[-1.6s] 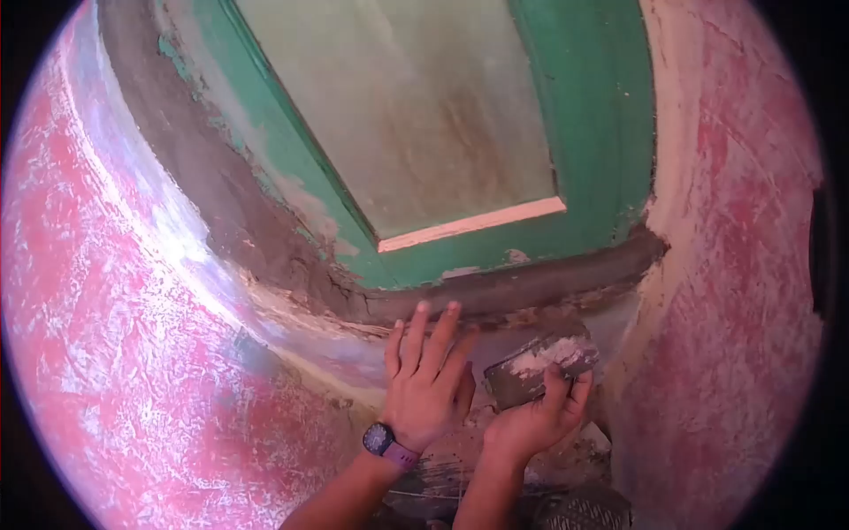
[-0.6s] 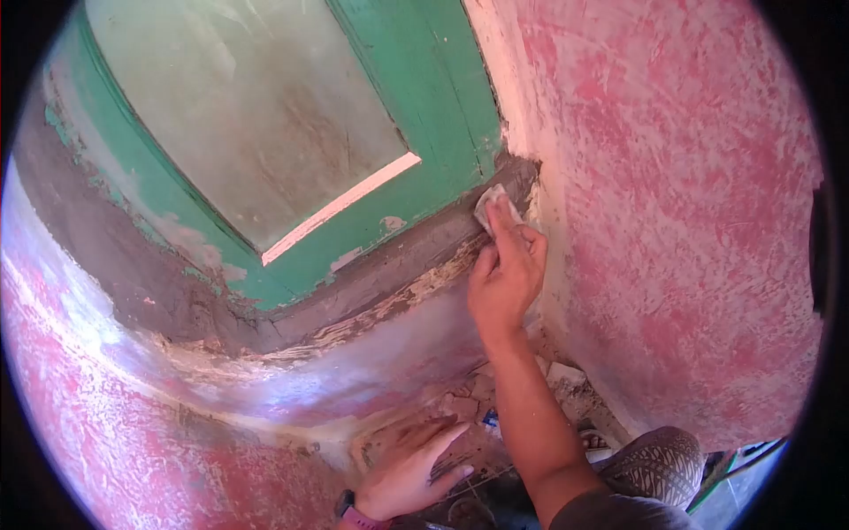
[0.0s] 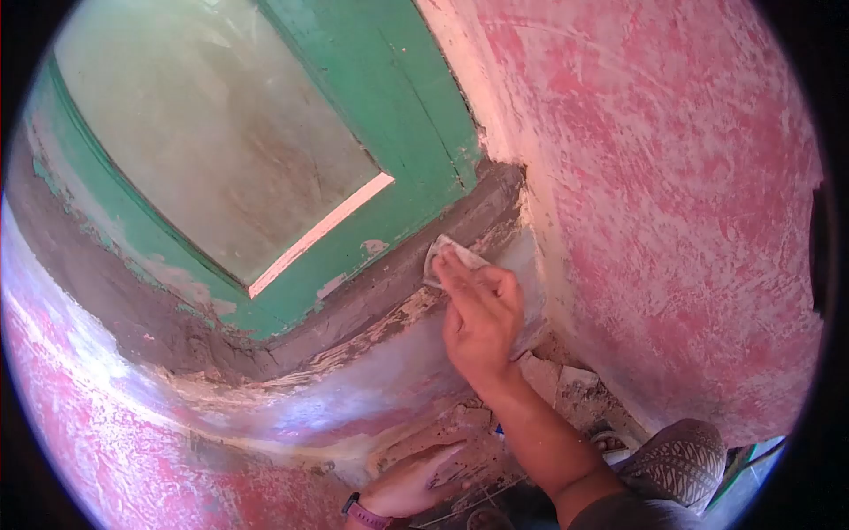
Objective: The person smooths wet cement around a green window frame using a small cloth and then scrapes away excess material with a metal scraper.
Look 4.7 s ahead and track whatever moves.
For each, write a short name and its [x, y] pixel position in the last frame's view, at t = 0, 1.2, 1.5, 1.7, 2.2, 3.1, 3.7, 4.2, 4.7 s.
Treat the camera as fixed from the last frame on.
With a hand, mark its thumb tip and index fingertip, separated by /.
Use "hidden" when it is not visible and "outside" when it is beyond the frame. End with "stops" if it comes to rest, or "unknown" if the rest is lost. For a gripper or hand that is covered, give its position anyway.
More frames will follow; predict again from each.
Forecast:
small folded cement-stained cloth: [451, 262] [429, 280] [478, 231] [411, 300] [458, 248] [518, 189] [467, 232] [412, 283] [398, 291]
left hand: [467, 487]/[463, 444] [458, 485]/[449, 443] [457, 490]/[448, 444] [455, 486]/[449, 441] [453, 484]/[447, 438] [440, 492]/[452, 454] [448, 487]/[440, 445] stops
right hand: [461, 289]/[443, 256] [424, 312]/[410, 279] [472, 261]/[465, 225] [412, 329]/[395, 297] [465, 286]/[448, 247] [510, 234]/[506, 183] [468, 270]/[455, 225] [429, 310]/[408, 275] [417, 324]/[392, 283]

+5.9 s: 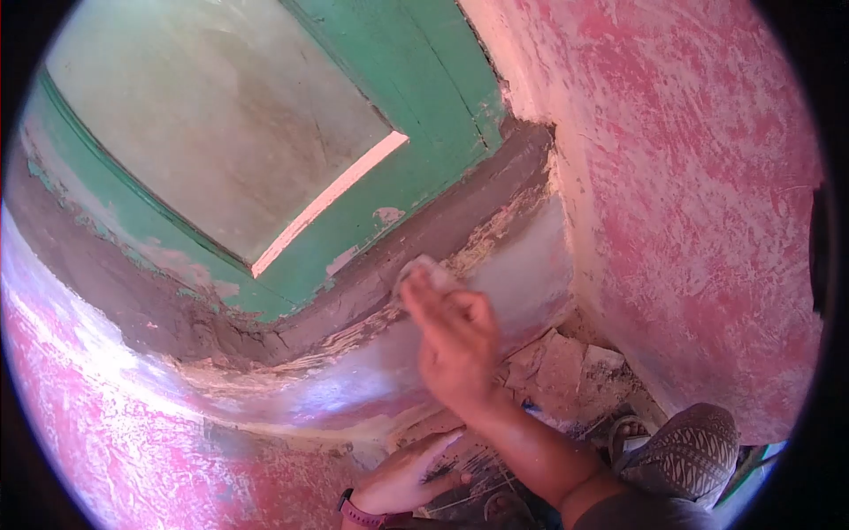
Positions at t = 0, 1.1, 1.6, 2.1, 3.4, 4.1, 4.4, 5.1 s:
small folded cement-stained cloth: [426, 280] [518, 183] [453, 221] [435, 231] [446, 265] [419, 281] [475, 232] [417, 252]
left hand: [469, 479]/[462, 428] [469, 481]/[464, 430] [464, 484]/[455, 433] [465, 487]/[456, 441] [467, 489]/[468, 451] [431, 484]/[434, 476] [463, 491]/[468, 470] [464, 501]/[464, 478]
right hand: [428, 318]/[408, 277] [506, 238]/[499, 183] [463, 269]/[447, 218] [444, 283]/[420, 233] [442, 319]/[421, 281] [422, 321]/[401, 288] [464, 284]/[445, 244] [441, 296]/[408, 253]

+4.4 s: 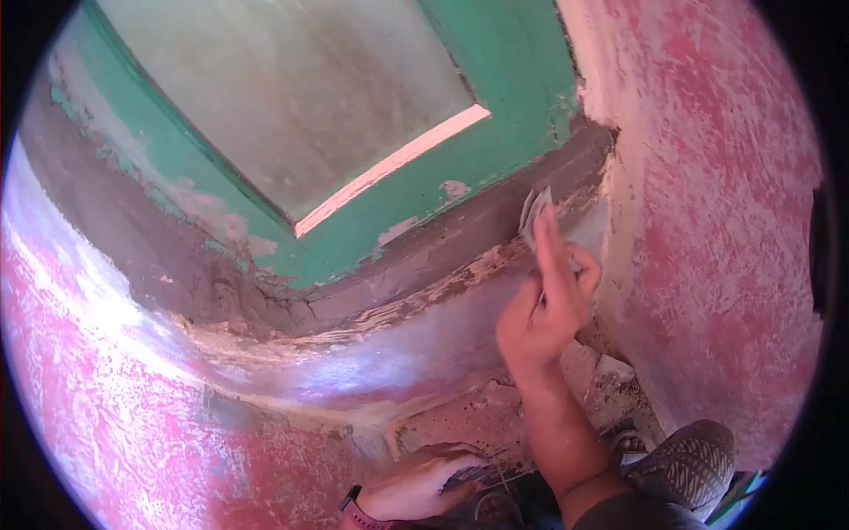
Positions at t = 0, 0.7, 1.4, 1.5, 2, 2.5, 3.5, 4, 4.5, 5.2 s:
small folded cement-stained cloth: [539, 220] [477, 232] [363, 307] [420, 287] [429, 282] [436, 276] [390, 302] [377, 323] [426, 313] [475, 254]
left hand: [478, 486]/[485, 465] [477, 498]/[480, 473] [582, 496]/[607, 442] [580, 498]/[608, 447] [584, 498]/[612, 447] [588, 485]/[614, 431] [603, 483]/[638, 432] [609, 477]/[640, 425] [610, 477]/[641, 427] [598, 485]/[628, 434]
right hand: [519, 271]/[510, 228] [492, 281]/[469, 231] [378, 331]/[337, 311] [425, 315]/[387, 289] [434, 307]/[398, 276] [442, 308]/[407, 275] [412, 332]/[363, 306] [398, 351]/[357, 321] [431, 334]/[396, 309] [487, 295]/[448, 253]

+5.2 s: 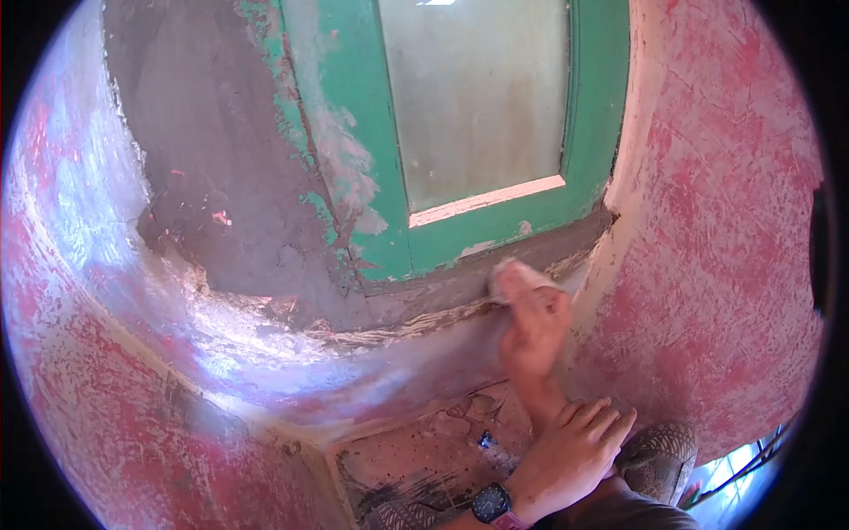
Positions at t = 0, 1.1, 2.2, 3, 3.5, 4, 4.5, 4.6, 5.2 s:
small folded cement-stained cloth: [519, 281] [532, 265] [509, 283] [429, 332] [495, 296] [437, 326] [458, 318] [494, 301] [355, 338]
right hand: [517, 315]/[502, 275] [523, 303]/[520, 259] [503, 319]/[509, 277] [443, 357]/[429, 323] [494, 326]/[488, 287] [453, 353]/[431, 320] [469, 341]/[457, 306] [499, 333]/[497, 292] [375, 373]/[334, 335]

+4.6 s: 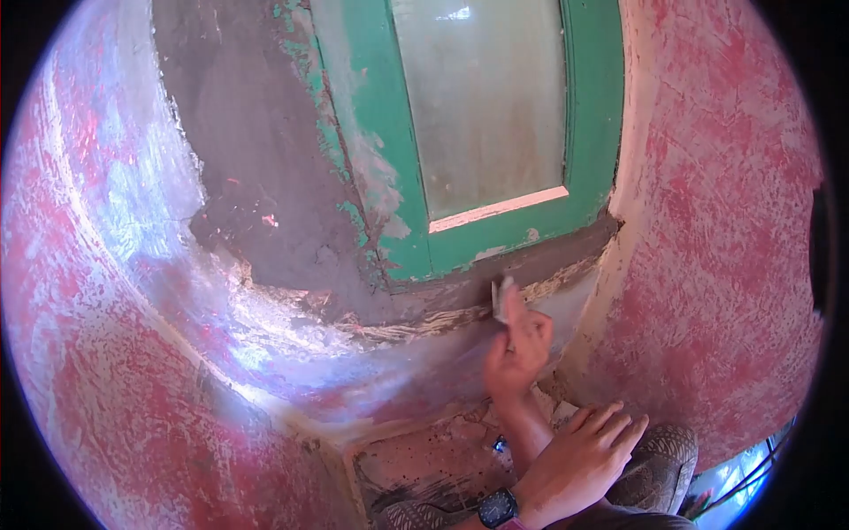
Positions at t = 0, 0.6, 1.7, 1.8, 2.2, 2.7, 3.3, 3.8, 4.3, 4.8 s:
small folded cement-stained cloth: [505, 301] [380, 328] [434, 310] [464, 304] [468, 305] [493, 299] [460, 307] [445, 313] [435, 319] [434, 318]
left hand: [624, 454]/[640, 414] [624, 448]/[640, 409] [644, 442]/[663, 395] [638, 443]/[656, 397] [634, 441]/[651, 394] [635, 441]/[651, 395] [650, 449]/[666, 415] [650, 449]/[667, 409] [655, 448]/[669, 422] [647, 452]/[668, 400]
right hand: [510, 331]/[507, 291] [396, 360]/[362, 324] [430, 341]/[399, 316] [458, 335]/[430, 309] [459, 333]/[436, 308] [472, 328]/[452, 308] [457, 331]/[429, 304] [442, 340]/[410, 314] [423, 345]/[396, 313] [420, 356]/[388, 327]

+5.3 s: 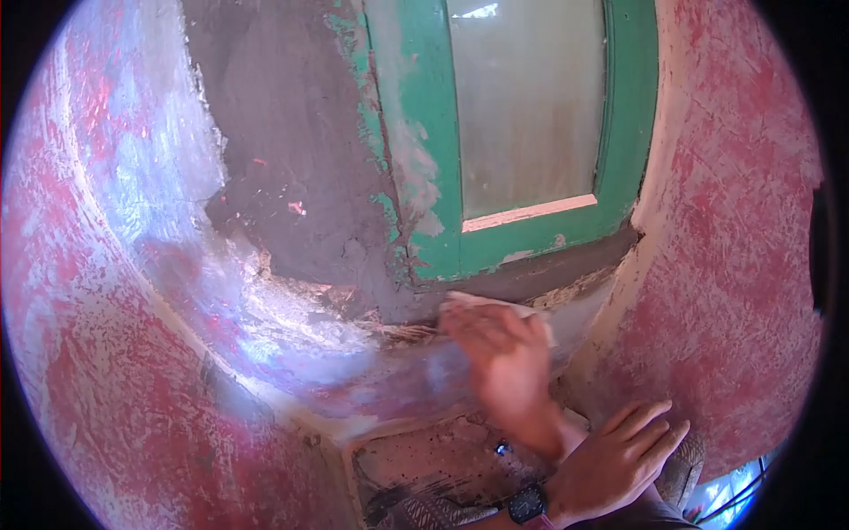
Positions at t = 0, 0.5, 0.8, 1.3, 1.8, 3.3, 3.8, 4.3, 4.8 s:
small folded cement-stained cloth: [492, 317] [502, 319] [475, 325] [387, 282] [347, 264] [386, 305] [390, 321] [382, 275] [328, 268]
left hand: [656, 464]/[679, 417] [654, 458]/[676, 413] [653, 463]/[677, 416] [674, 465]/[689, 437] [668, 462]/[681, 440] [567, 447]/[584, 421] [565, 453]/[578, 426] [578, 472]/[594, 444] [627, 481]/[646, 456]
right hand: [473, 350]/[450, 318] [481, 355]/[459, 318] [461, 357]/[432, 330] [416, 327]/[388, 274] [372, 319]/[353, 267] [395, 341]/[385, 298] [399, 355]/[390, 312] [394, 329]/[385, 271] [361, 310]/[319, 272]

